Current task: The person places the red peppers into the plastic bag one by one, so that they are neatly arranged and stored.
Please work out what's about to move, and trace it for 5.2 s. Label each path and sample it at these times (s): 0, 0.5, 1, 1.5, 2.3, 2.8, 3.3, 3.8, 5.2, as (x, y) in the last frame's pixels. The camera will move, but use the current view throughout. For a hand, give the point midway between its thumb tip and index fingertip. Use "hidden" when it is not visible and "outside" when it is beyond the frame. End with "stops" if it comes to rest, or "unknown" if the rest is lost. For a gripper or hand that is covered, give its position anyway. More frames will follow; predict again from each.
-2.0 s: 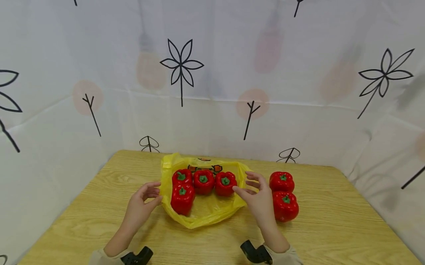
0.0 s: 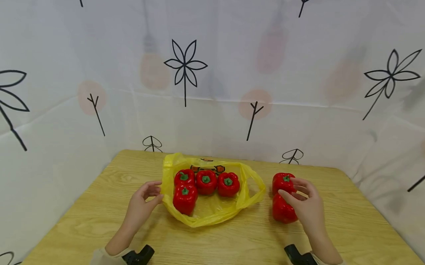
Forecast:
red bell pepper: (286, 208) (286, 208) (286, 208) (286, 207) (285, 202) (283, 198) (275, 194) (264, 192) (225, 191)
right hand: (294, 185) (298, 191) (294, 201) (293, 203) (293, 198) (291, 194) (283, 190) (272, 187) (231, 188)

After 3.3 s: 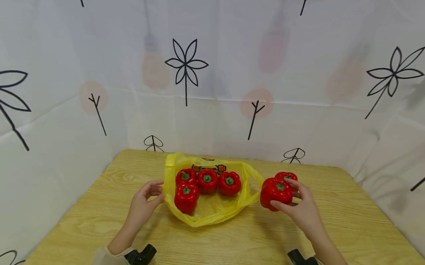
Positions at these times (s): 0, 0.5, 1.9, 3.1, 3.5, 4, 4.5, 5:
red bell pepper: (276, 194) (265, 191) (226, 191) (209, 199) stops
right hand: (285, 190) (274, 187) (232, 187) (214, 197) (216, 197) (223, 193) (233, 193) (245, 192)

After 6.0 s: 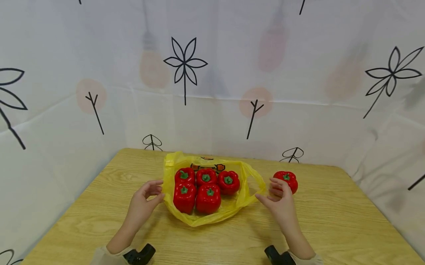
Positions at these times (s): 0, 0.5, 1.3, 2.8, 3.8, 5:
red bell pepper: (286, 184) (286, 184) (286, 184) (285, 185) (288, 181) (276, 172)
right hand: (270, 187) (281, 186) (301, 181) (297, 182) (300, 178) (290, 169)

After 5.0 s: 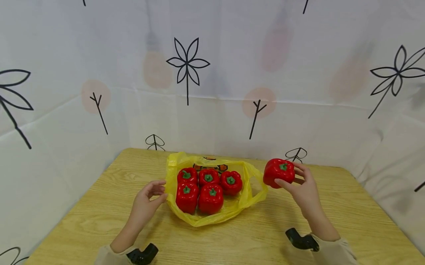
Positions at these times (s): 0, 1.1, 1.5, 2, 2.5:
red bell pepper: (279, 173) (263, 167) (252, 172) (243, 182) hidden
right hand: (293, 170) (276, 166) (263, 172) (254, 181) unknown

